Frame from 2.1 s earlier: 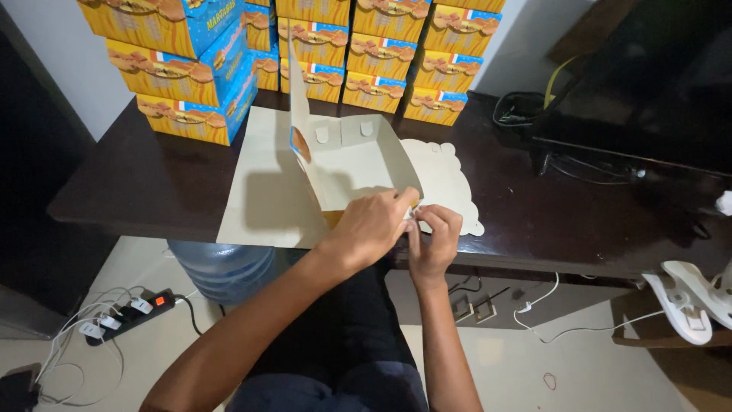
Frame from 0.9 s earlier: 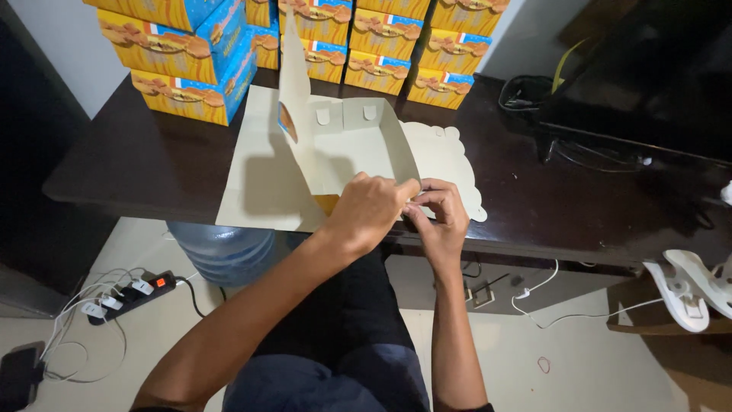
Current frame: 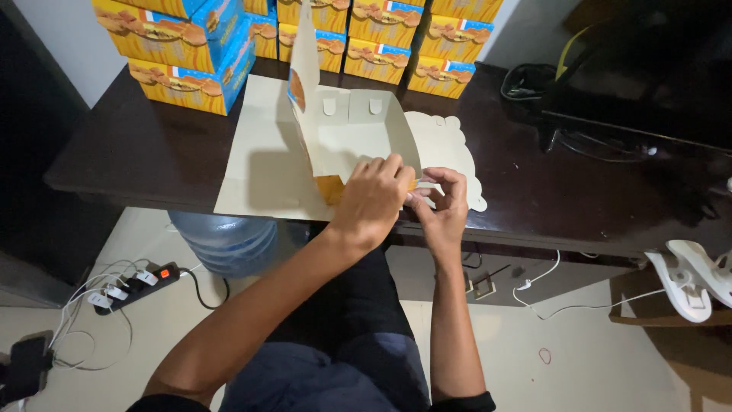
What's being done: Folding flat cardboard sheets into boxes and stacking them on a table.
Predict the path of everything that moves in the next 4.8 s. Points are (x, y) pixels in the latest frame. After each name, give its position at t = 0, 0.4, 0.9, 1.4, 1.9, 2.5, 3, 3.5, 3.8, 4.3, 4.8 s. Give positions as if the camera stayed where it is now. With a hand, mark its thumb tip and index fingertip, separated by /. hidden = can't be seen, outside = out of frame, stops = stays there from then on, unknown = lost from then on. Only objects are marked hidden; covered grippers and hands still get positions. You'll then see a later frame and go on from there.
yellow and blue cardboard box: (353, 140) (357, 141) (361, 143) (361, 143) (361, 139) (371, 131) (374, 131) (375, 132) (375, 128) (369, 126) (360, 126)
left hand: (403, 192)/(405, 182) (403, 195)/(404, 184) (401, 188)/(411, 173) (322, 186)/(347, 162) (348, 185)/(347, 181) (378, 165)/(380, 186) (381, 166)/(381, 185) (386, 166)/(383, 191) (389, 167)/(387, 188) (389, 187)/(384, 205) (370, 180)/(379, 190)
right hand: (408, 195)/(434, 172) (407, 192)/(434, 167) (401, 194)/(411, 164) (398, 190)/(414, 155) (361, 201)/(370, 180) (366, 199)/(368, 203) (361, 196)/(367, 200) (368, 198)/(374, 201) (373, 194)/(377, 202) (369, 195)/(377, 198) (389, 201)/(405, 179)

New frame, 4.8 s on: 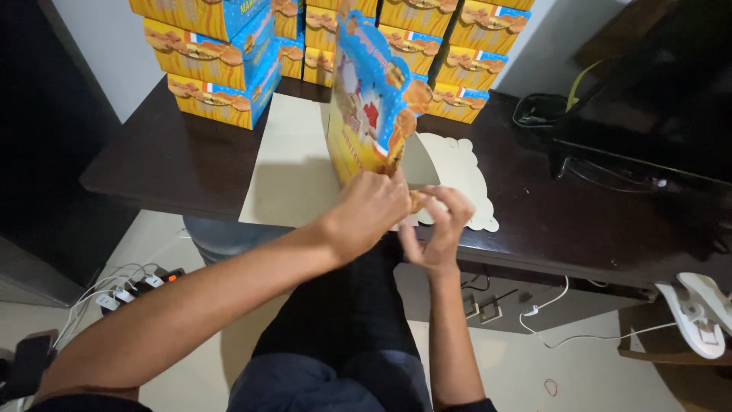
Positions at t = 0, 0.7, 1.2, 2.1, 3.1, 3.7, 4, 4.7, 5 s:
yellow and blue cardboard box: (380, 144) (374, 147) (379, 148) (378, 161) (382, 176) stops
left hand: (386, 195)/(394, 205) (374, 197)/(376, 198) (373, 197)/(375, 193) (360, 206)/(366, 202) (353, 206)/(360, 202) (350, 212)/(358, 213) (351, 217)/(360, 217) (347, 226)/(362, 227) (346, 227)/(357, 226)
right hand: (404, 217)/(421, 195) (406, 206)/(420, 189) (409, 205)/(427, 198) (423, 201)/(415, 202) (359, 190)/(336, 181) (362, 194)/(356, 199) (359, 195)/(352, 200) (359, 203)/(347, 211) (357, 200)/(349, 195)

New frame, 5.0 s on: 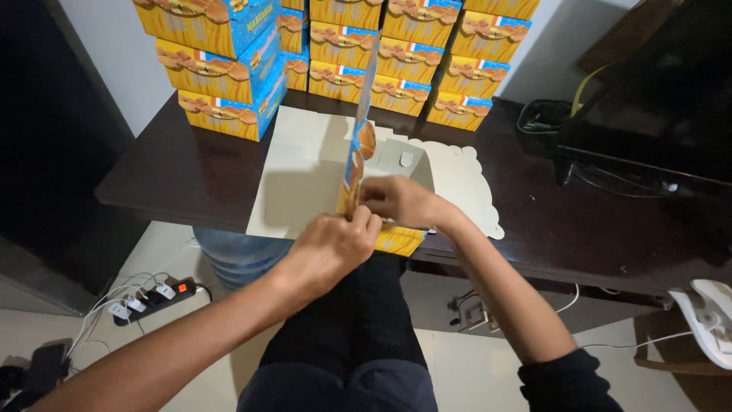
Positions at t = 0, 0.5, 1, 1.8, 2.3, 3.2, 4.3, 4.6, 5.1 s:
yellow and blue cardboard box: (384, 187) (373, 186) (341, 171) (341, 170) (338, 170) (335, 169) (340, 170) (344, 168) (349, 168)
left hand: (350, 234)/(361, 234) (334, 212)/(345, 218) (353, 169)/(361, 161) (390, 209)/(392, 198) (390, 202)/(396, 201) (389, 197)/(392, 196) (388, 215)/(388, 210) (393, 210)/(384, 216) (379, 212)/(376, 212)
right hand: (361, 208)/(353, 203) (413, 166)/(411, 161) (401, 172)/(405, 179) (380, 224)/(399, 172) (385, 223)/(400, 180) (386, 223)/(401, 177) (391, 218)/(393, 191) (390, 220)/(396, 198) (395, 220)/(419, 172)

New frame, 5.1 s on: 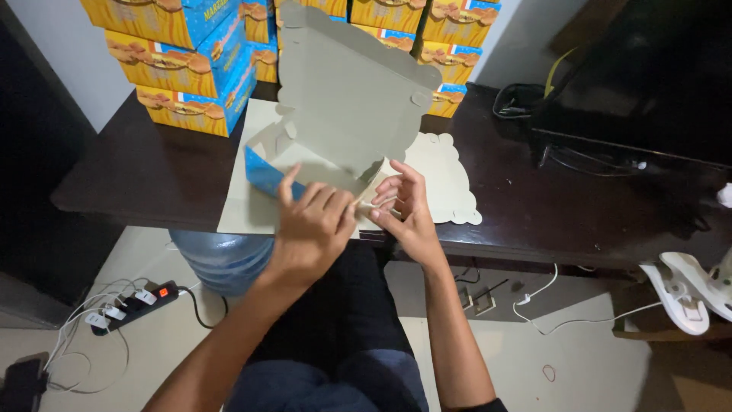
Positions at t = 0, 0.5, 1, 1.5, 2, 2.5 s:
yellow and blue cardboard box: (320, 162) (321, 152) (316, 139) stops
left hand: (353, 206)/(350, 207) (332, 207)/(318, 183) (299, 195)/(269, 135) (304, 197)/(278, 141) stops
right hand: (371, 213)/(393, 163) (368, 213)/(375, 170) (364, 216)/(366, 175) (365, 216)/(361, 185) (365, 217)/(358, 194) (362, 218)/(355, 202)

